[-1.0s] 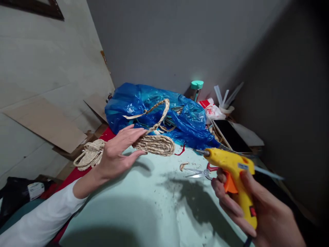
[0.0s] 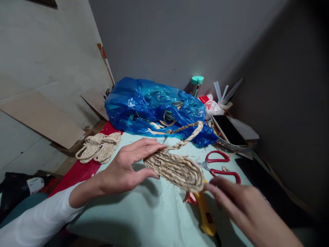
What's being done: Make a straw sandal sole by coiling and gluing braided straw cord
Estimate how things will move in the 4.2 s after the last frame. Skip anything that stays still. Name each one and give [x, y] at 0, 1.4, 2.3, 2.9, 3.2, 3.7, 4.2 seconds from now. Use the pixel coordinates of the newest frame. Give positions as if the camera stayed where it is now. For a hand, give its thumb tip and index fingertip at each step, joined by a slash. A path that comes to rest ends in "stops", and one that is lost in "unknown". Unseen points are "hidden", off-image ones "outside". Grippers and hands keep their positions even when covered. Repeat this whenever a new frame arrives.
coiled braided straw sole with loose cord end: [174, 169] [182, 183] [182, 177] [183, 180] [184, 181] [181, 178] [185, 166]
left hand: [160, 171]/[167, 147] [165, 182]/[176, 165] [164, 174]/[175, 163] [163, 177]/[175, 165] [165, 177]/[175, 166] [165, 175]/[174, 163] [169, 169]/[183, 152]
right hand: [203, 186]/[207, 194] [204, 176]/[202, 174] [204, 171]/[204, 173] [204, 175]/[203, 177] [207, 172]/[204, 173] [204, 171]/[202, 171] [198, 188]/[203, 156]

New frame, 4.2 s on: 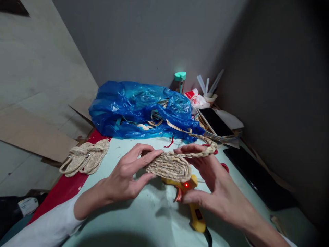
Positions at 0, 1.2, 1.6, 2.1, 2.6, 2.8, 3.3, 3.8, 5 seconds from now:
coiled braided straw sole with loose cord end: [168, 166] [184, 161] [184, 163] [183, 166] [181, 169] [180, 170] [179, 175] [186, 183] [176, 175]
left hand: [153, 172]/[164, 152] [181, 174]/[187, 144] [182, 176]/[188, 146] [179, 175]/[188, 151] [177, 176]/[188, 153] [175, 178]/[187, 156] [172, 181]/[183, 161] [178, 189]/[195, 169] [176, 181]/[183, 159]
right hand: [179, 187]/[184, 153] [195, 174]/[196, 156] [194, 176]/[196, 159] [191, 181]/[193, 162] [189, 185]/[191, 164] [188, 187]/[190, 167] [195, 189]/[193, 163] [206, 171]/[205, 176] [187, 188]/[189, 159]

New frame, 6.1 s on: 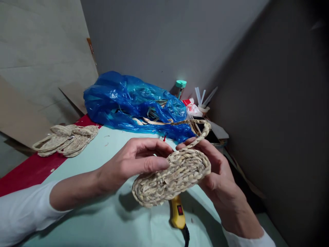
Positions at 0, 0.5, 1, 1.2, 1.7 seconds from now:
coiled braided straw sole with loose cord end: [172, 178] [172, 172] [169, 161] [168, 160] [173, 174]
left hand: [172, 159]/[177, 155] [175, 180]/[178, 155] [168, 169]/[173, 149] [170, 167]/[174, 148] [165, 179]/[176, 159]
right hand: [206, 182]/[190, 141] [201, 185]/[192, 140] [193, 158]/[186, 143] [194, 159]/[185, 145] [190, 154]/[187, 155]

